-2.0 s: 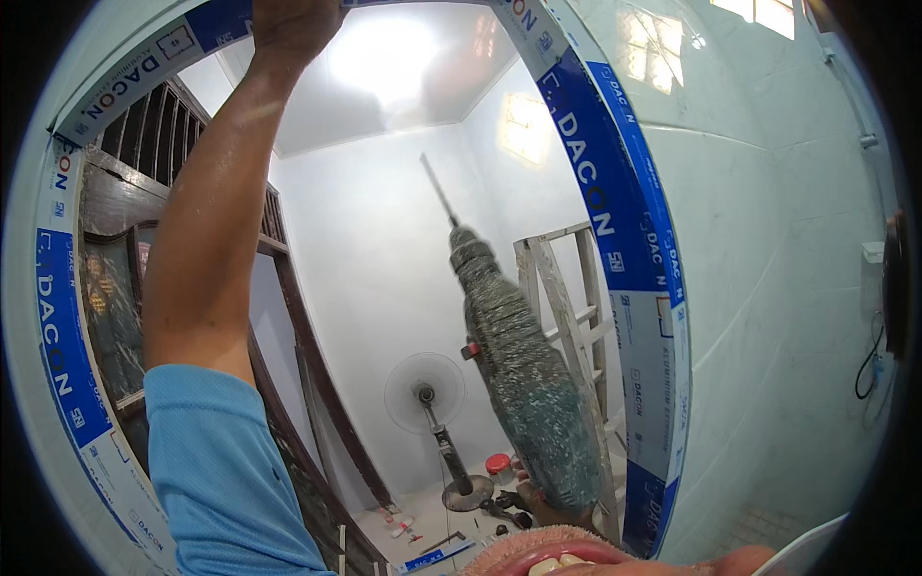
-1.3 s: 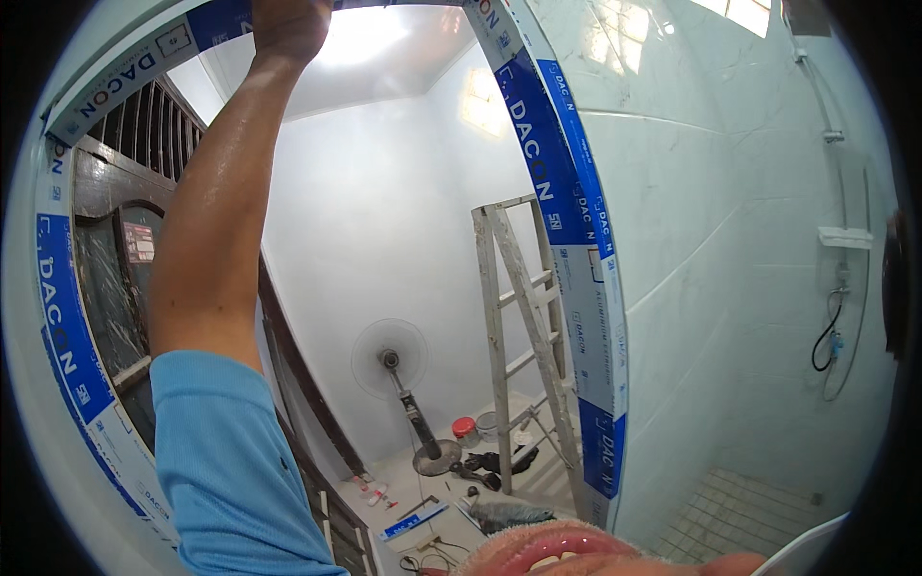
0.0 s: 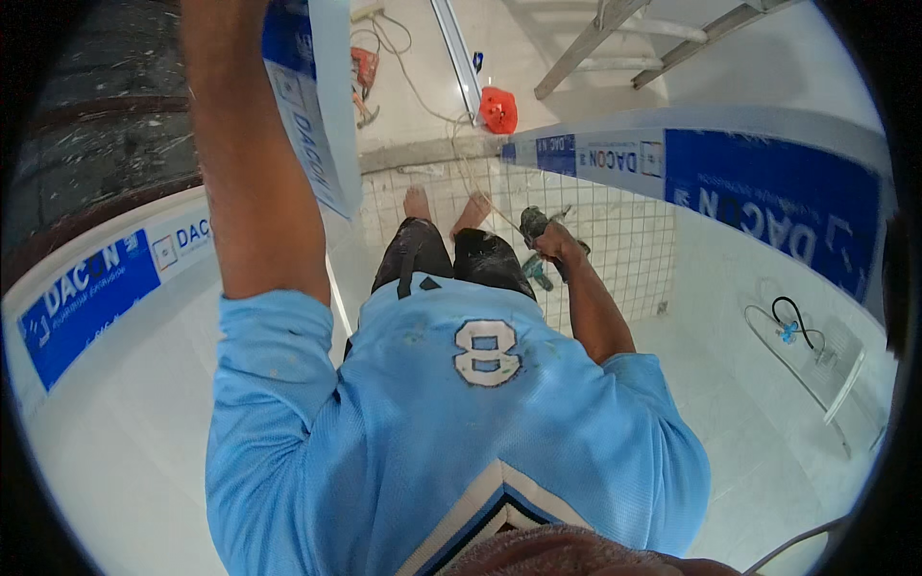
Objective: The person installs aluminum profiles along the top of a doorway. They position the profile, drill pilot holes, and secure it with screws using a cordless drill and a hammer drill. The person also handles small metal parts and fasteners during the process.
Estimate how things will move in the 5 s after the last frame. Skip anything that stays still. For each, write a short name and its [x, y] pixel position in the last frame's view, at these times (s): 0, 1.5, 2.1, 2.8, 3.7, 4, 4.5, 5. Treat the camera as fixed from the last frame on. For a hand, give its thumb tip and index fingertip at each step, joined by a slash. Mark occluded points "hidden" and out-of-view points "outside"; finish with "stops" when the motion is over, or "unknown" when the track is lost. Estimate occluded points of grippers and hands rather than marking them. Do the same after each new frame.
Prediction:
gray-green corded hammer drill: [537, 230] [474, 154] stops
short aluminum profile with blue DACON film: [311, 94] [427, 215] [430, 199] [433, 209] stops
red plastic bag of fasteners: [497, 111] [497, 111] [497, 111] [481, 98] [489, 106] [487, 107] [480, 102] [471, 94]
beige power cord: [458, 156] [452, 145] [454, 114] [433, 115] stops
right hand: [537, 252]/[541, 251] [488, 217]/[502, 228] [478, 122]/[481, 120] [479, 107]/[483, 103] [492, 112]/[498, 113] [496, 114]/[499, 119] [498, 115]/[496, 117] [493, 113]/[488, 115]

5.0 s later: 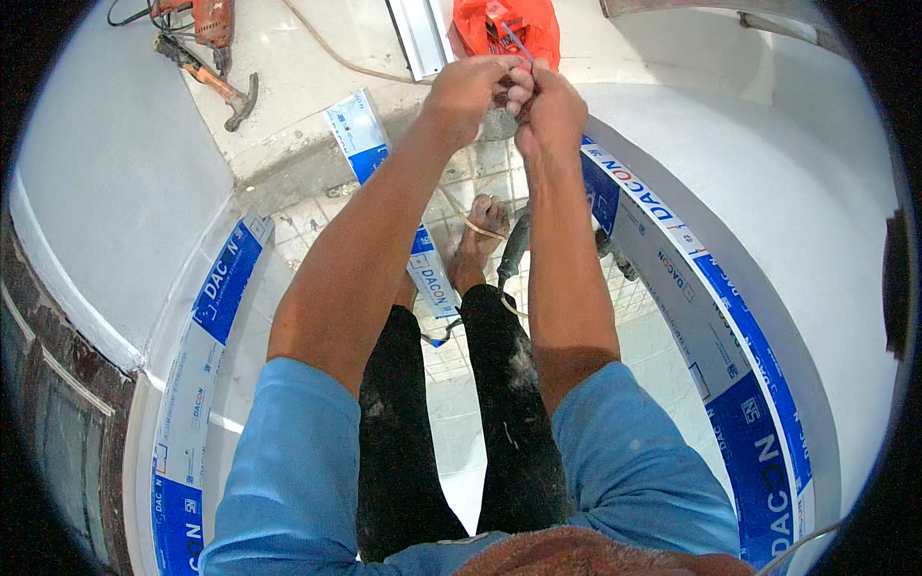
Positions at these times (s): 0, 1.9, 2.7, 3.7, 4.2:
long metal screw: [517, 42] [384, 323] [408, 287] [394, 305] [382, 290]
red plastic wall plug: hidden [344, 232] [376, 251] [358, 269] [345, 270]
left hand: [507, 62]/[527, 72] [300, 233]/[321, 211] [326, 258]/[357, 235] [358, 282]/[399, 277] [348, 281]/[388, 275]
right hand: [539, 61]/[523, 67] [480, 348]/[448, 324] [449, 313]/[446, 293] [424, 321]/[425, 309] [417, 304]/[419, 304]

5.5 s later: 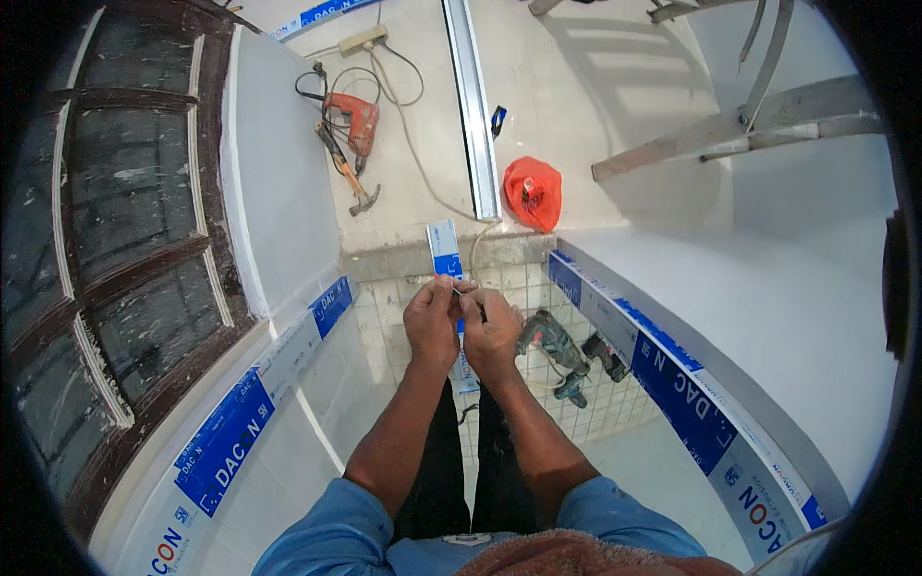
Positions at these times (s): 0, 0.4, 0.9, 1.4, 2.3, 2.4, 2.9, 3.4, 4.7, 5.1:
short aluminum profile with blue DACON film: [449, 271] [449, 271] [449, 271] [449, 271] [437, 309] [424, 323] outside outside hidden hidden
long metal screw: [458, 292] [446, 295] [468, 317] [500, 352] [514, 343] [510, 342] [522, 357] [667, 451] hidden hidden
red plastic wall plug: hidden [429, 282] [451, 303] [495, 339] [511, 332] [501, 329] [522, 333] [684, 428] hidden hidden
left hand: [441, 277]/[459, 283] [432, 285]/[450, 290] [456, 308]/[468, 311] [438, 314]/[438, 314] [432, 308]/[424, 300] [425, 315]/[418, 298] [378, 411]/[387, 344] outside unknown
right hand: [467, 295]/[470, 299] [459, 297]/[454, 310] [472, 323]/[472, 329] [506, 354]/[503, 358] [520, 351]/[513, 357] [515, 351]/[510, 356] [526, 383]/[518, 370] [653, 472]/[637, 452] [604, 419]/[610, 415] [608, 423]/[608, 420]

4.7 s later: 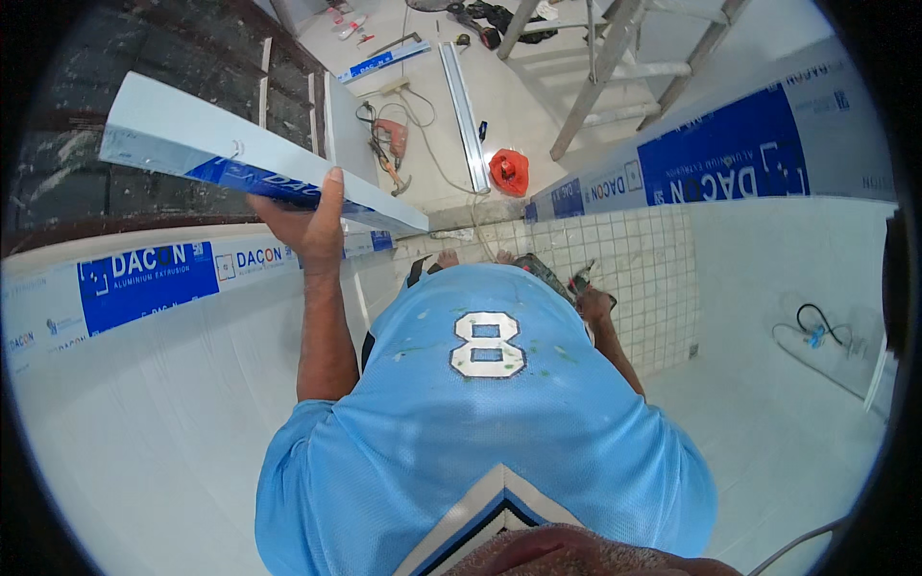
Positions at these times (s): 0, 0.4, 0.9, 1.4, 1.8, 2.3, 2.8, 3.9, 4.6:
short aluminum profile with blue DACON film: [281, 173] [373, 176] [432, 177] [458, 180] [582, 257] [604, 277] [617, 313] [620, 335] [568, 293]
long metal screw: hidden hidden [564, 374] [564, 355] [627, 332] [668, 322] [653, 343] [597, 317] [560, 284]
red plastic wall plug: hidden hidden [565, 365] [569, 346] [631, 304] [674, 302] [652, 331] [598, 295] [557, 253]
left hand: [333, 174]/[268, 160] [393, 181]/[333, 150] [449, 192]/[400, 140] [462, 224]/[438, 170] [530, 270]/[548, 210] [552, 293]/[563, 241] [570, 325]/[627, 260] [589, 322]/[658, 286] [538, 298]/[583, 246]
right hand: [574, 304]/[581, 302] [575, 299]/[576, 300] [557, 377]/[554, 381] [564, 365]/[561, 363] [620, 350]/[627, 349] [657, 336]/[661, 344] [650, 350]/[650, 346] [597, 334]/[596, 327] [563, 325]/[571, 308]

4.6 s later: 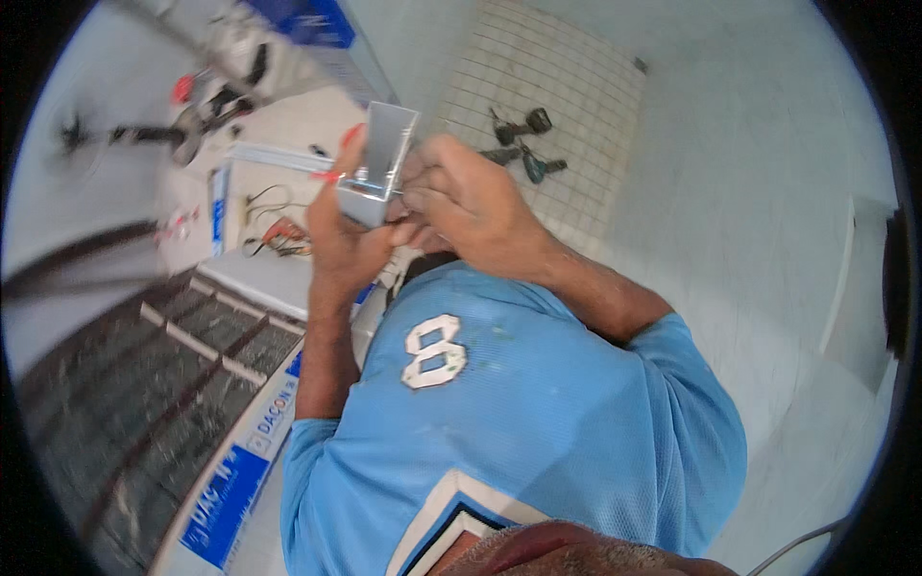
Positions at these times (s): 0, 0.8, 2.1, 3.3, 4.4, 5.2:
short aluminum profile with blue DACON film: [375, 180] [494, 167] [402, 178] [313, 281] [110, 231] hidden
long metal screw: [363, 184] [483, 157] [395, 168] [306, 286] [105, 248] hidden
red plastic wall plug: [326, 176] [481, 143] [388, 147] [294, 285] [92, 264] hidden
blue cordless drill: [539, 167] [539, 167] [518, 213] [367, 214] [189, 277] hidden
left hand: [397, 206]/[360, 136] [491, 178]/[497, 152] [411, 198]/[399, 159] [322, 274]/[300, 273] [125, 226]/[89, 239] unknown
right hand: [410, 200]/[406, 180] [543, 197]/[548, 192] [535, 223]/[539, 214] [380, 213]/[379, 204] [127, 227]/[122, 221] unknown

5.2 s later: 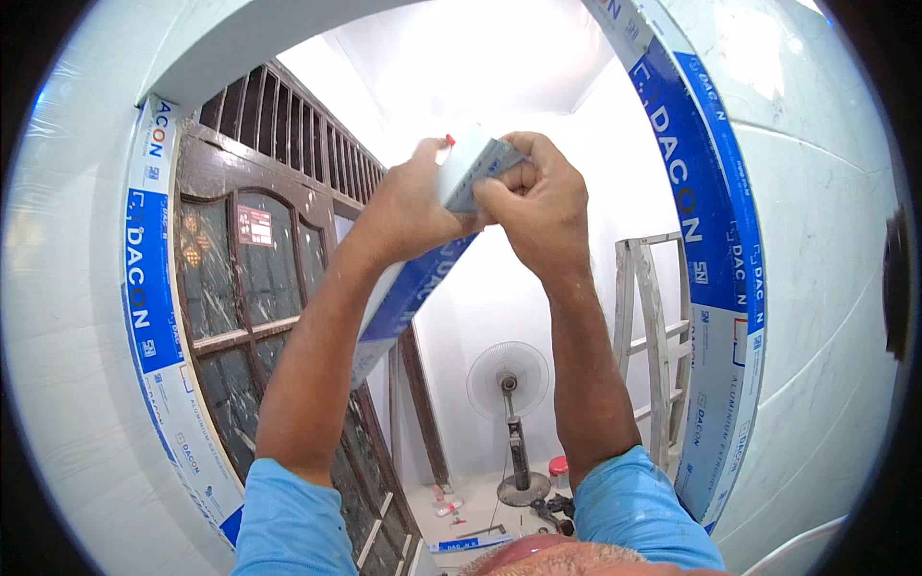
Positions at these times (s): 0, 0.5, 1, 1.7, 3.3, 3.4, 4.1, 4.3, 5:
short aluminum profile with blue DACON film: [432, 248] [394, 86] [380, 36] [349, 39] outside outside outside stops
long metal screw: [511, 290] [532, 36] hidden hidden hidden hidden hidden hidden hidden
red plastic wall plug: [448, 141] outside hidden hidden hidden hidden hidden hidden hidden
left hand: [478, 229]/[450, 157] [375, 103]/[427, 51] [394, 24]/outside [433, 1]/outside outside outside outside outside outside
right hand: [496, 186]/[500, 153] [535, 51]/[583, 37] outside outside unknown

